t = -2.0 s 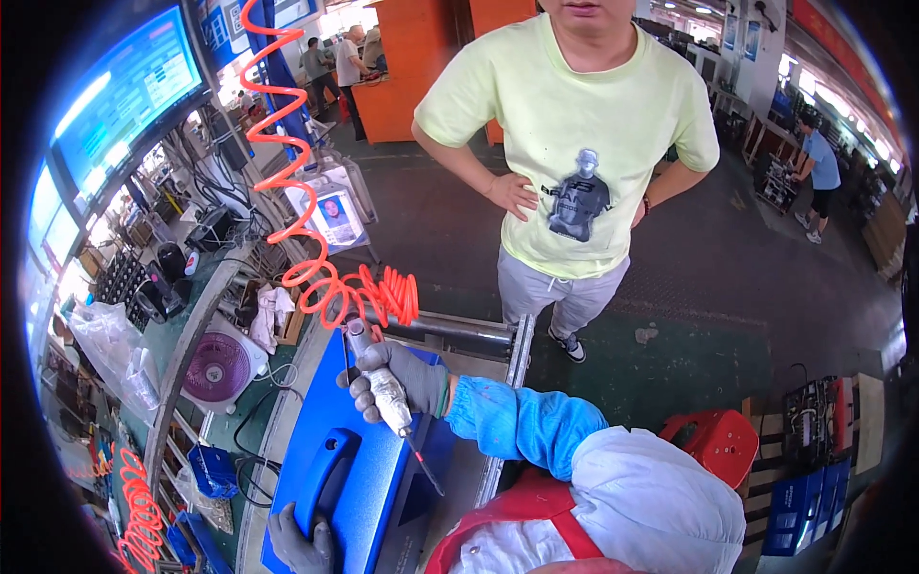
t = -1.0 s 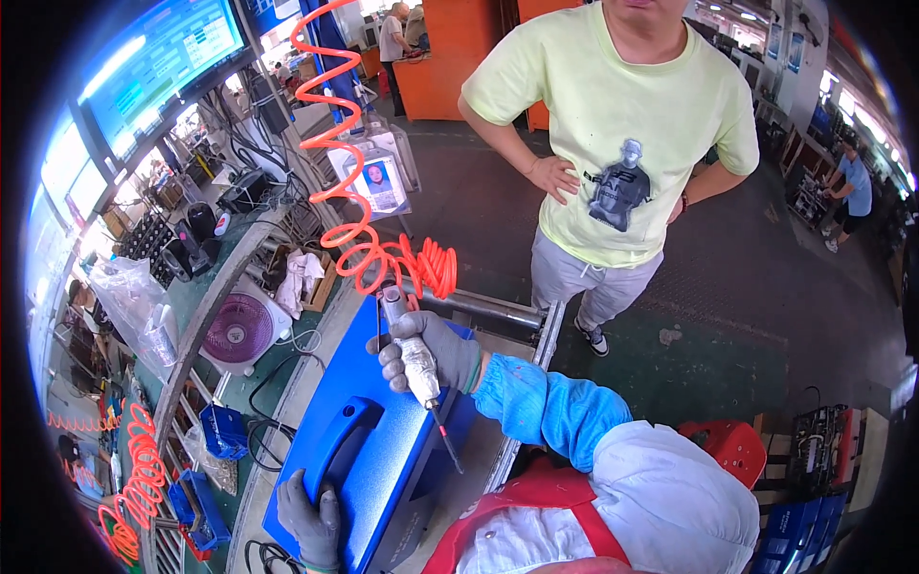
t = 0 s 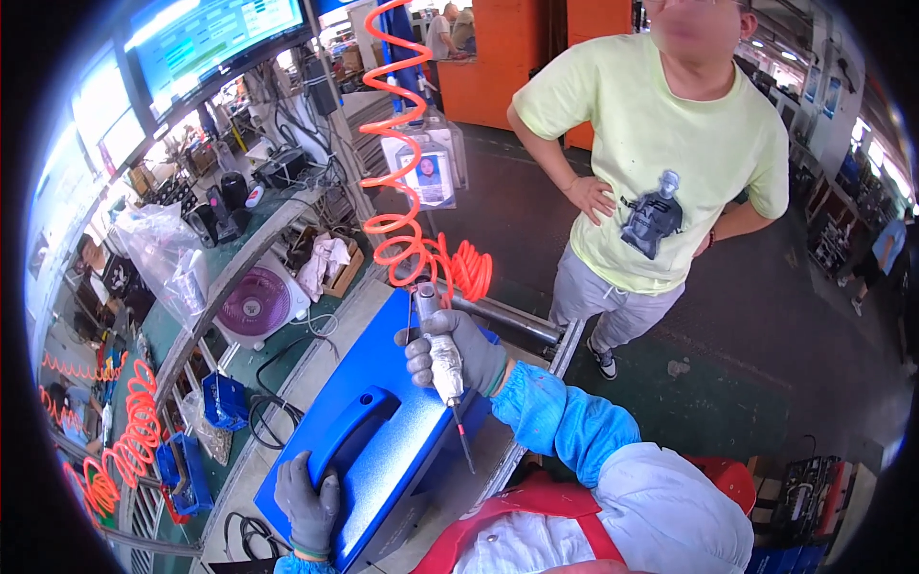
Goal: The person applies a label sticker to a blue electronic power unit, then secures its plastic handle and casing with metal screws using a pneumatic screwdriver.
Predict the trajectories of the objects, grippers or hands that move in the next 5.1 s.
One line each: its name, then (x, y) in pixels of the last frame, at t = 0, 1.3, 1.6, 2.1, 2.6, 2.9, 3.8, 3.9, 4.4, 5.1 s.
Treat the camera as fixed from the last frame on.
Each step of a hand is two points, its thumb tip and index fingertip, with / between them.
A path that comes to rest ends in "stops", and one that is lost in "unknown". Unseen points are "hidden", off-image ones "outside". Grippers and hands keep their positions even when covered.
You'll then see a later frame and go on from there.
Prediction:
pneumatic screwdriver: (444, 359) (400, 373) (458, 361) (457, 359) (448, 363) (438, 361) (450, 381) (475, 384) (537, 364) (515, 354)
blue plastic handle: (346, 429) (282, 445) (282, 434) (283, 430) (260, 442) (261, 439) (261, 451) (261, 458) (246, 499) (252, 504)
left hand: (330, 476)/(306, 456) (285, 472)/(308, 467) (283, 471)/(306, 462) (282, 471)/(304, 461) (269, 477)/(292, 464) (271, 472)/(293, 460) (277, 485)/(300, 473) (279, 493)/(300, 479) (270, 515)/(282, 494) (272, 519)/(276, 490)
right hand: (426, 322)/(403, 337) (431, 318)/(405, 336) (428, 319)/(402, 334) (427, 319)/(403, 333) (422, 321)/(397, 335) (429, 319)/(402, 332) (441, 307)/(410, 328) (472, 301)/(436, 325) (511, 355)/(509, 363) (494, 376)/(484, 366)

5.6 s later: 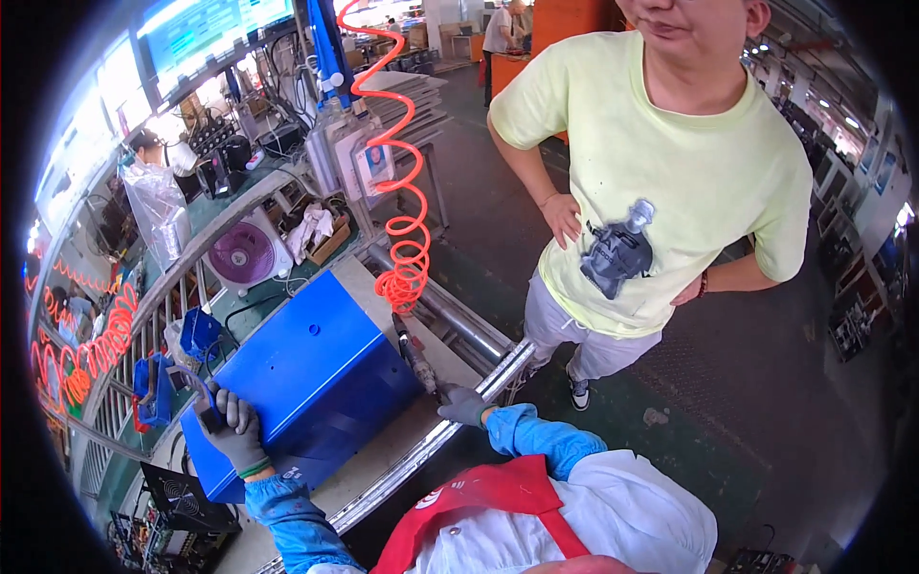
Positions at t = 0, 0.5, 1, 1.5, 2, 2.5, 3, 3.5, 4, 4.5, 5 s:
blue plastic handle: (197, 392) (195, 409) (193, 405) (197, 401) (196, 398) (202, 401) (201, 441) outside outside outside outside
left hand: (198, 405)/(211, 384) (197, 417)/(210, 394) (197, 415)/(212, 396) (198, 411)/(213, 394) (199, 409)/(214, 392) (200, 417)/(218, 396) (230, 464)/(244, 448) outside outside outside outside
right hand: (438, 410)/(443, 397) (438, 416)/(438, 396) (437, 417)/(443, 406) (439, 415)/(440, 399) (440, 414)/(438, 395) (447, 416)/(444, 395) (422, 354)/(425, 328) (318, 374)/(320, 352) (274, 384)/(276, 366) (304, 354)/(310, 330) (310, 361)/(316, 332)

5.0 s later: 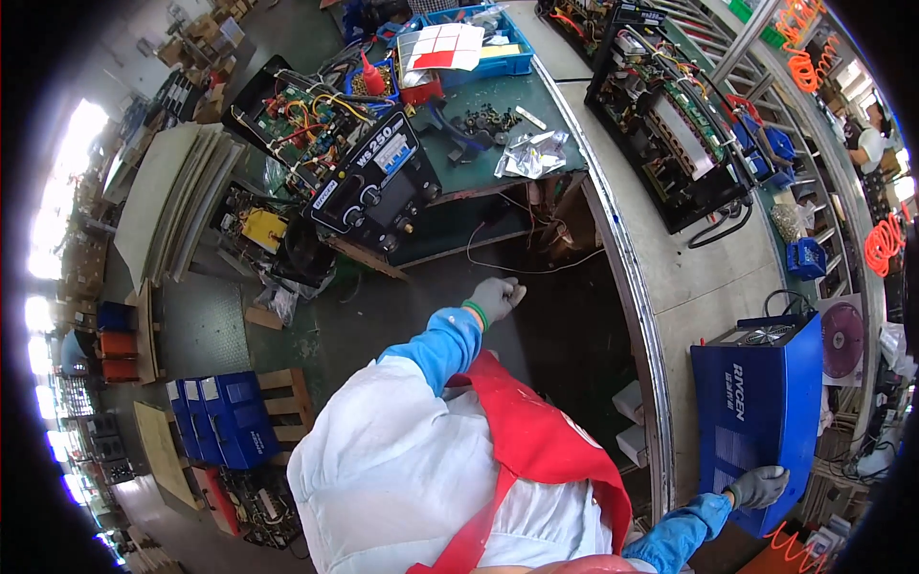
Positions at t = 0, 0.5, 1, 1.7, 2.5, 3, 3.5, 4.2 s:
blue power unit: (758, 416) (758, 416) (762, 410) (758, 423) (801, 385) (788, 370) (782, 383) (786, 403)
left hand: (510, 282)/(512, 274) (518, 219)/(520, 213) (740, 344)/(739, 318) (733, 350)/(732, 332) (823, 288)/(805, 285) (812, 276)/(797, 267) (798, 276)/(784, 276) (757, 377)/(769, 365)
right hand: (782, 468)/(788, 472) (773, 461)/(784, 465) (754, 527)/(759, 526) (731, 540)/(729, 534) (821, 455)/(813, 454) (808, 444)/(803, 442) (784, 455)/(775, 453) (694, 488)/(691, 506)

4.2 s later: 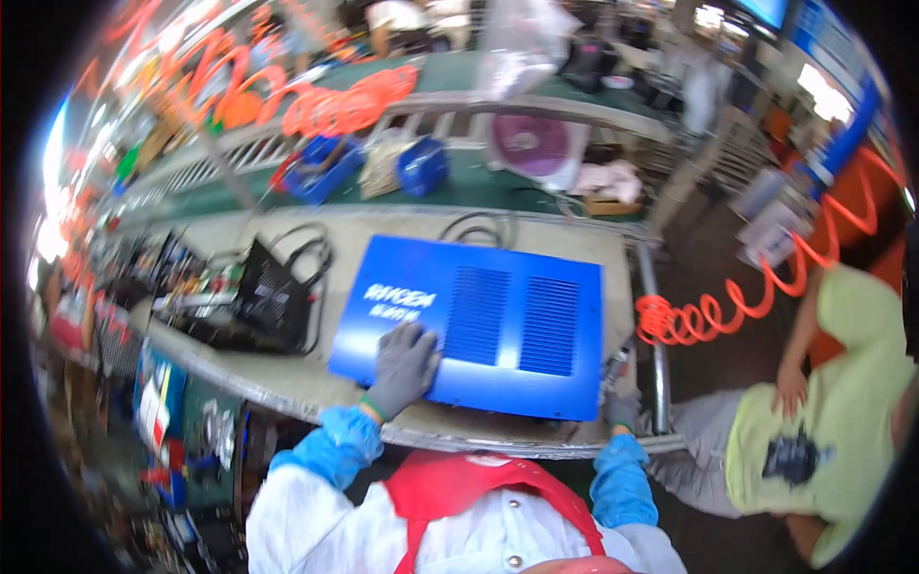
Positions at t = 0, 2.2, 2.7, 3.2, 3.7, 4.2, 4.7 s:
pneumatic screwdriver: (615, 370) (538, 536) (542, 510) (539, 505) (532, 498) (525, 486) (598, 535)
left hand: (437, 352)/(430, 329) (593, 526)/(578, 521) (581, 485)/(579, 488) (576, 480)/(573, 482) (564, 479)/(566, 483) (562, 462)/(558, 467) (602, 358)/(635, 378)
right hand: (610, 391)/(638, 391) (514, 549)/(514, 533) (506, 522)/(500, 525) (509, 521)/(503, 520) (501, 519)/(495, 513) (495, 507)/(493, 504) (587, 545)/(579, 518)

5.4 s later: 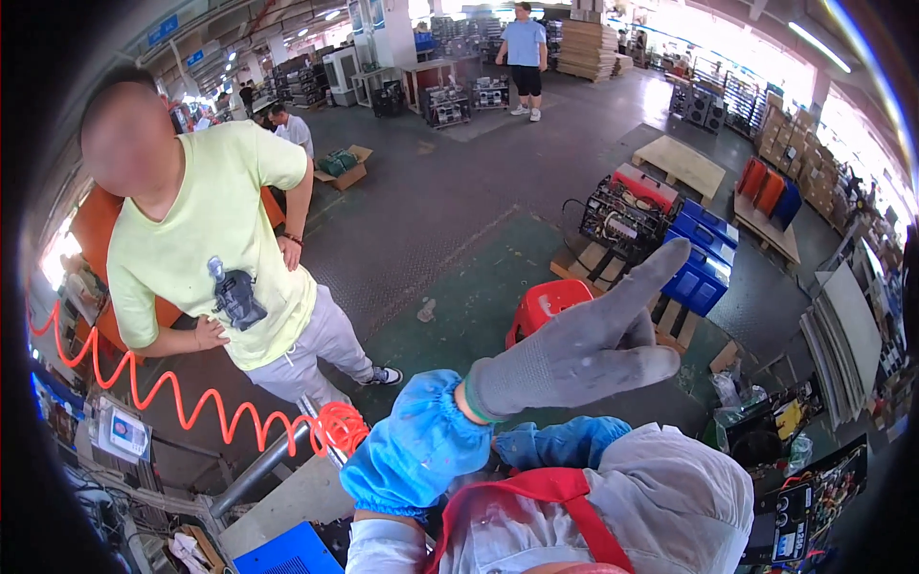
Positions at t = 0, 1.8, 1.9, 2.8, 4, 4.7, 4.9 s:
left hand: (663, 369)/(668, 249) outside outside outside outside outside outside
right hand: (468, 449)/(458, 458) (324, 538)/(341, 556) (320, 537)/(338, 555) (322, 526)/(338, 550) (328, 527)/(335, 540) (340, 540)/(347, 550) (331, 543)/(341, 554)

